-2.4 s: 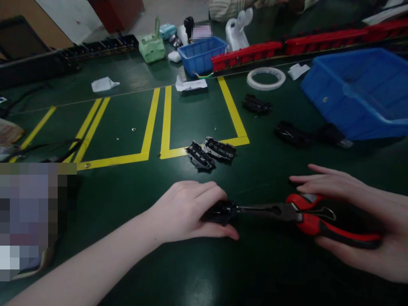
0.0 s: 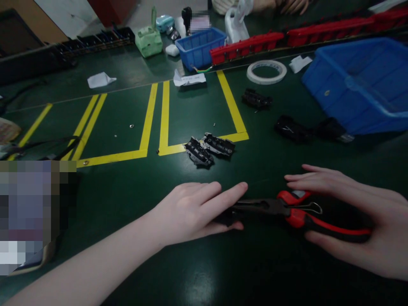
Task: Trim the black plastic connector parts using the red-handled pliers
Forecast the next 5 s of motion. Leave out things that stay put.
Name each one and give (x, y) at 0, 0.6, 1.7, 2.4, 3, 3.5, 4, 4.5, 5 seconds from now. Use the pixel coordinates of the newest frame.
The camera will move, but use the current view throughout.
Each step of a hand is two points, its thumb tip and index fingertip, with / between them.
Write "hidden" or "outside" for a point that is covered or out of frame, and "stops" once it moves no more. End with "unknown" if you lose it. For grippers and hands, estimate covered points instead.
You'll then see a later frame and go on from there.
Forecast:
red-handled needle-nose pliers: (295, 210) (294, 208) (286, 211) (287, 213) (295, 209) (300, 209) (296, 209) (295, 209) (289, 207)
black plastic connector part: (223, 216) (222, 208) (211, 202) (214, 207) (217, 212) (221, 209) (220, 213) stops
left hand: (237, 223)/(244, 185) (242, 233)/(244, 187) (233, 211)/(233, 202) (234, 207)/(230, 204) (242, 243)/(241, 191) (240, 231)/(231, 197) (241, 233)/(230, 201) (241, 233)/(231, 199) (238, 229)/(245, 189)
right hand: (300, 225)/(292, 188) (303, 223)/(294, 184) (300, 225)/(291, 190) (300, 227)/(290, 192) (305, 222)/(295, 188) (307, 222)/(296, 189) (304, 221)/(292, 187) (303, 220)/(291, 187) (301, 218)/(294, 184)

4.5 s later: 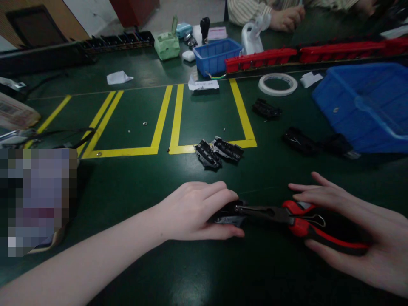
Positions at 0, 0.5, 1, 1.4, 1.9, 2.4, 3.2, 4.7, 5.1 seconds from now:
red-handled needle-nose pliers: (298, 218) (292, 216) (289, 213) (283, 200) (284, 202) (286, 199) (294, 199) (310, 188) (307, 194)
black plastic connector part: (226, 213) (229, 214) (223, 209) (225, 202) (225, 212) (231, 215) (227, 209) (270, 213) (269, 214)
left hand: (246, 235)/(236, 203) (243, 231)/(251, 194) (235, 222)/(247, 191) (231, 212)/(247, 187) (237, 221)/(256, 194) (238, 223)/(265, 199) (235, 217)/(255, 180) (295, 242)/(284, 206) (293, 240)/(282, 207)
right hand: (305, 230)/(295, 197) (302, 228)/(299, 194) (301, 227)/(295, 198) (301, 214)/(285, 191) (292, 216)/(279, 195) (295, 210)/(277, 189) (286, 205)/(291, 190) (305, 185)/(303, 183) (299, 188)/(299, 186)

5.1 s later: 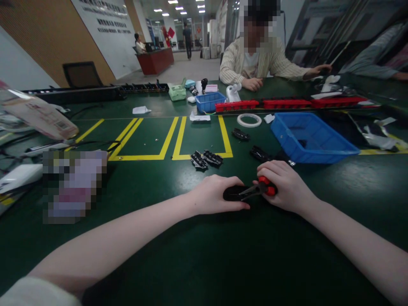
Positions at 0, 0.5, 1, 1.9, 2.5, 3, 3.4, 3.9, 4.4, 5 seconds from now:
red-handled needle-nose pliers: (263, 186) (264, 187) (265, 185) (263, 183) (262, 183) (263, 181) (270, 174) (264, 190) (249, 210) (248, 210)
left hand: (249, 210)/(246, 193) (249, 210)/(244, 192) (247, 206)/(244, 187) (246, 208)/(234, 191) (246, 209)/(240, 188) (245, 202)/(237, 187) (242, 206)/(241, 180) (273, 213)/(271, 193) (269, 226)/(264, 210) (263, 220)/(253, 213)
right hand: (259, 184)/(257, 181) (261, 186)/(261, 183) (261, 184)/(263, 184) (262, 180)/(261, 181) (262, 184)/(263, 185) (262, 180)/(263, 179) (252, 179)/(263, 173) (265, 188)/(253, 177) (263, 219)/(245, 192) (266, 218)/(255, 185)

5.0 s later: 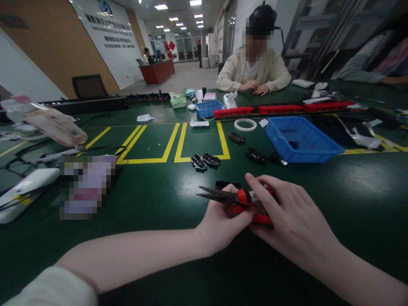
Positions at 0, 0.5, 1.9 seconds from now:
red-handled needle-nose pliers: (242, 202) (248, 194) (282, 196)
left hand: (255, 211)/(246, 205) (258, 217)/(259, 202) (232, 196)/(232, 183)
right hand: (258, 210)/(247, 180) (263, 215)/(261, 175) (301, 212)/(297, 184)

